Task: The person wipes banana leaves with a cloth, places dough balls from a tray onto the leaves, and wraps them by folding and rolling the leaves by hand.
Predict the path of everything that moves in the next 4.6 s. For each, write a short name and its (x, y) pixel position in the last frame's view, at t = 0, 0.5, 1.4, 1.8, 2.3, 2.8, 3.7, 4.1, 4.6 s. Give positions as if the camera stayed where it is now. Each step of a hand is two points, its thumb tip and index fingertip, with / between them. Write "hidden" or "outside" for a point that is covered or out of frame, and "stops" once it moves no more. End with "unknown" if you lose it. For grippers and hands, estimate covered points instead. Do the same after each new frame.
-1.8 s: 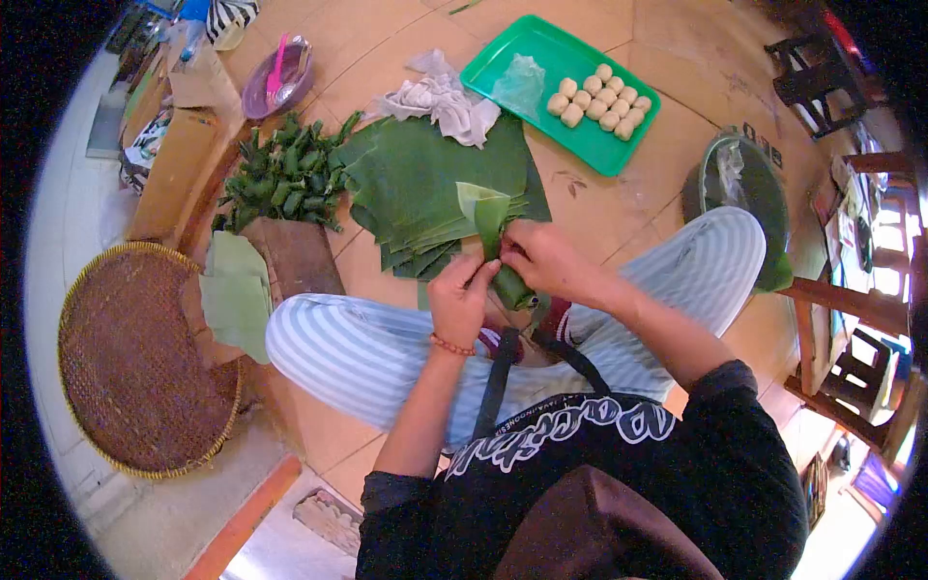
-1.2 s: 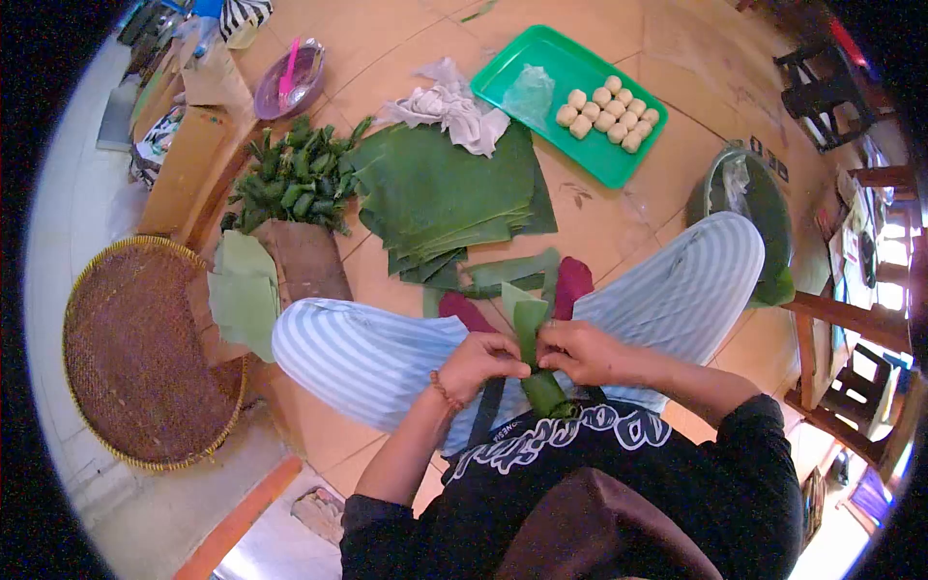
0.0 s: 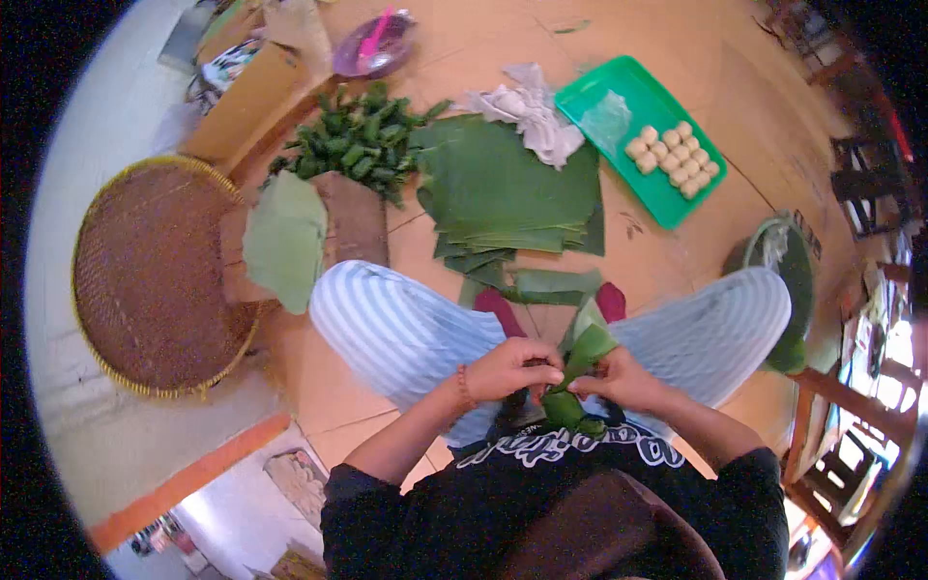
banana leaf parcel: (571, 383) (472, 221) hidden hidden hidden hidden hidden hidden hidden
white cloth: (531, 115) (531, 115) (531, 115) (518, 112) (497, 143) (558, 135) (564, 109) (512, 177) (473, 185)
square banana leaf sheet: (505, 181) (505, 181) (505, 181) (505, 181) (505, 181) (505, 181) (495, 152) (504, 168) (505, 174)
left hand: (559, 378)/(556, 377) (449, 227)/(444, 224) (489, 250)/(490, 229) (515, 270)/(509, 230) (522, 262)/(509, 226) (517, 251)/(515, 229) (470, 193)/(472, 189) (481, 225)/(484, 219) (477, 224)/(484, 219)
right hand: (570, 387)/(565, 375) (511, 245)/(504, 222) (620, 149)/(620, 132) (514, 119)/(512, 98) (509, 148)/(502, 122) (568, 148)/(564, 122) (558, 152)/(568, 128) (533, 181)/(531, 154) (480, 192)/(471, 163)

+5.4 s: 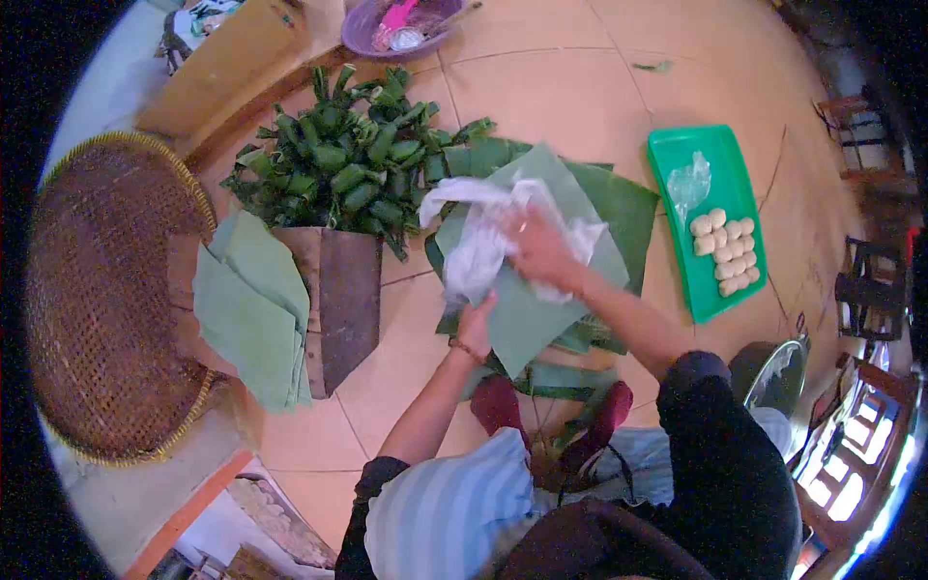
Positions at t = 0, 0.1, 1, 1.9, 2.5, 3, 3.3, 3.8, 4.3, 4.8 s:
white cloth: (500, 229) (545, 182) (607, 186) stops
square banana leaf sheet: (534, 258) (524, 267) (533, 306) (525, 300) (531, 303) (532, 305) (534, 307) (531, 290) (527, 288) (625, 226)
clear plastic sheet: (689, 184) (689, 184) (691, 178) (712, 256) (709, 254) (502, 295) (626, 218) (735, 262) stops
dough ball: (702, 226) (702, 226) hidden hidden (721, 247) (475, 325) (489, 325) hidden hidden hidden
left hand: (493, 291)/(499, 288) (495, 293)/(498, 290) (462, 358)/(474, 338) (468, 340)/(477, 329) (438, 317)/(483, 304) (455, 320)/(480, 308) (473, 328)/(487, 313) (500, 324)/(495, 307) (487, 315)/(495, 303) (771, 383)/(750, 295)
right hand: (508, 256)/(499, 216) (532, 205)/(540, 169) (677, 191)/(686, 175) (705, 242)/(715, 235) (721, 241)/(721, 230) (488, 336)/(485, 319) (614, 281)/(612, 262) (648, 266)/(643, 255) (503, 354)/(508, 323) (703, 415)/(725, 327)

